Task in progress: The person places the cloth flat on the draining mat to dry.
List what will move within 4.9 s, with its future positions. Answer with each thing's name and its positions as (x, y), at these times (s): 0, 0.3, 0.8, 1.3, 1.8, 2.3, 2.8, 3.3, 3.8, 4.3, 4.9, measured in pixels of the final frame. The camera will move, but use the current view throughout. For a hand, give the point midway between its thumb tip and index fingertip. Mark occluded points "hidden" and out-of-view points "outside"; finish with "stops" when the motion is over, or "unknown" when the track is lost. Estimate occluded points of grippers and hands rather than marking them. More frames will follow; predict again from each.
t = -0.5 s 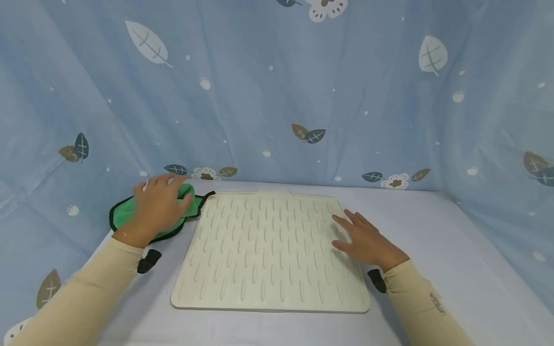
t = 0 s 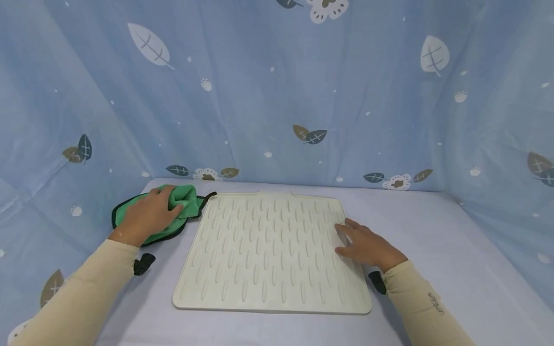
green cloth with black trim: (160, 212) (161, 212) (160, 212) (160, 212) (162, 213) (175, 213) (196, 214) (219, 219) (244, 224) (268, 228) (269, 228)
left hand: (173, 198) (175, 202) (171, 203) (165, 201) (165, 195) (176, 189) (199, 191) (225, 197) (254, 200) (281, 205) (281, 221)

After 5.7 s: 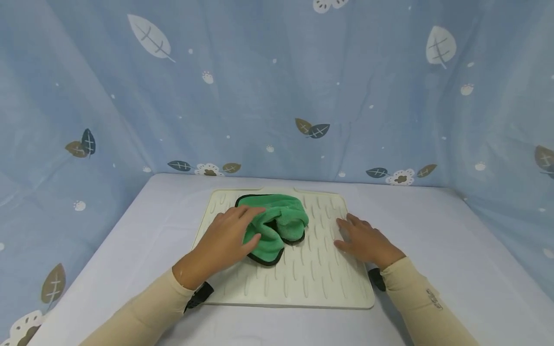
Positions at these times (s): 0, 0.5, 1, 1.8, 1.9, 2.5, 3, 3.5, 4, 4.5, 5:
green cloth with black trim: (272, 223) (272, 223) (269, 224) (270, 223) (269, 223) (271, 225) (269, 224) (271, 222) (275, 228) (275, 233) (276, 233)
left hand: (260, 225) (247, 251) (244, 255) (245, 248) (245, 247) (251, 253) (245, 242) (232, 231) (222, 228) (227, 231) (239, 242)
right hand: (336, 232) (308, 244) (299, 253) (308, 234) (309, 234) (304, 248) (303, 246) (313, 233) (328, 233) (324, 239) (318, 236)

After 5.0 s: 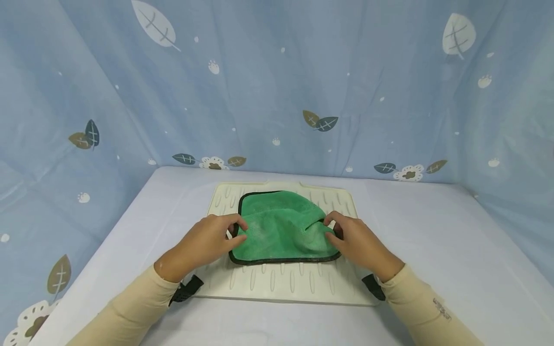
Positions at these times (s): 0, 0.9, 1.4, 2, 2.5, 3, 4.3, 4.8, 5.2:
green cloth with black trim: (281, 229) (279, 240) (278, 244) (279, 243) (279, 243) (275, 241) stops
left hand: (244, 237) (223, 260) (240, 231) (246, 199) (247, 194) (235, 185) (263, 230) (272, 260) (271, 263)
right hand: (324, 232) (331, 260) (326, 261) (326, 260) (327, 259) (329, 263) (326, 265) (325, 260) (324, 241)

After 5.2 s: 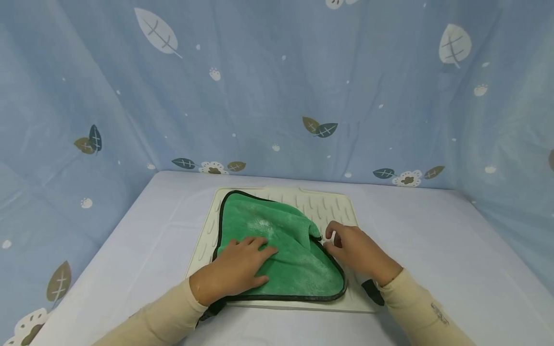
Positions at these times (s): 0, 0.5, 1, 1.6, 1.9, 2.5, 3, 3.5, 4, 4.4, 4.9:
right hand: (324, 246) (315, 235) (320, 214) (320, 213) (319, 207) (318, 208) (319, 216) (317, 216) (318, 206) stops

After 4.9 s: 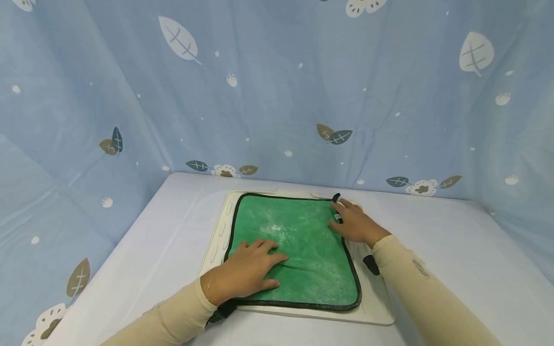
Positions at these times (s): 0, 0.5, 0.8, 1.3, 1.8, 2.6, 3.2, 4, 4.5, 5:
right hand: (329, 214) (322, 231) (314, 252) (309, 284) (311, 295) (315, 301) (315, 292) (314, 297) (318, 302) (320, 308)

